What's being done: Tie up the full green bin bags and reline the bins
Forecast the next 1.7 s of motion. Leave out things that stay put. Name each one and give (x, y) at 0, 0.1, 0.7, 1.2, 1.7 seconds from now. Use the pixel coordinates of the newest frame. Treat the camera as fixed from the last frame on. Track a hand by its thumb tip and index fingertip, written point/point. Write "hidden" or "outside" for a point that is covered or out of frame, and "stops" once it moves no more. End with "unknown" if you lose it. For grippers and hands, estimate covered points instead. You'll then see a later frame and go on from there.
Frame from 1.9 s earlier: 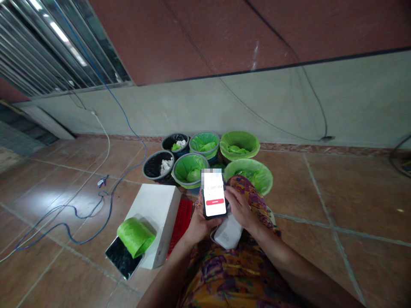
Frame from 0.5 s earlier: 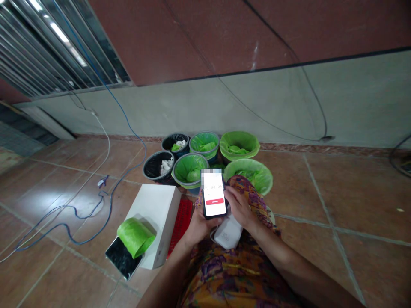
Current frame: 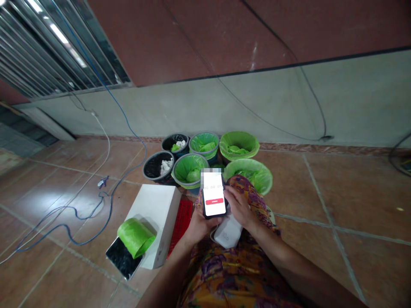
black smartphone with lit screen: (213, 193) (213, 193) (208, 192) (203, 193) (195, 195)
white power bank: (229, 228) (229, 228) (229, 228) (229, 225) (220, 224)
left hand: (224, 221)/(221, 202) (224, 220)/(221, 202) (221, 218)/(218, 203) (217, 217)/(215, 205) (210, 216)/(209, 206)
right hand: (224, 190)/(219, 191) (224, 190)/(219, 191) (235, 188)/(230, 183) (237, 240)/(233, 236) (227, 233)/(227, 226)

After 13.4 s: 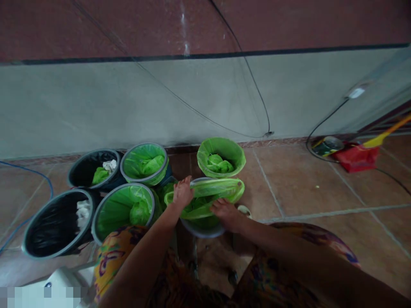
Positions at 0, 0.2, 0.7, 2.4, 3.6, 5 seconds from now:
green bin bag with white drawstrings: (204, 202) (205, 202) (205, 205) (208, 214) (208, 212) (207, 206)
left hand: (192, 190)/(190, 177) (192, 191)/(192, 184) (192, 186)/(195, 186) (211, 185)/(212, 188) (209, 195)/(212, 197) (204, 186)/(205, 188)
right hand: (218, 213)/(212, 211) (217, 211)/(214, 210) (209, 202)/(208, 204) unknown

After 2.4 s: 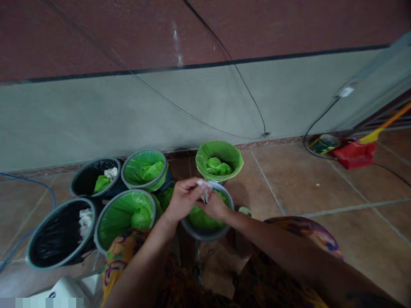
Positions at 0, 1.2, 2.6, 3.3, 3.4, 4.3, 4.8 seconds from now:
left hand: (208, 187)/(209, 190) (208, 198)/(211, 200) (203, 189)/(204, 191) (208, 185)/(211, 189) unknown

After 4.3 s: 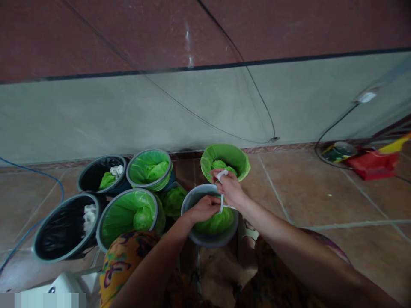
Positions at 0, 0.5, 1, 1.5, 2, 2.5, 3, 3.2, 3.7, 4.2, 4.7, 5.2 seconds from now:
left hand: (221, 209)/(224, 214) (216, 195)/(216, 202) (208, 201)/(213, 200) (211, 198)/(217, 197) stops
right hand: (214, 174)/(213, 175) (217, 186)/(217, 190) (213, 204)/(214, 209) (210, 199)/(211, 201) (214, 192)/(213, 193) (215, 193)/(213, 196) (216, 187)/(224, 195) (218, 191)/(230, 199) (217, 187)/(226, 196) (214, 187)/(215, 195) (216, 199)/(211, 200) (214, 201)/(218, 207)

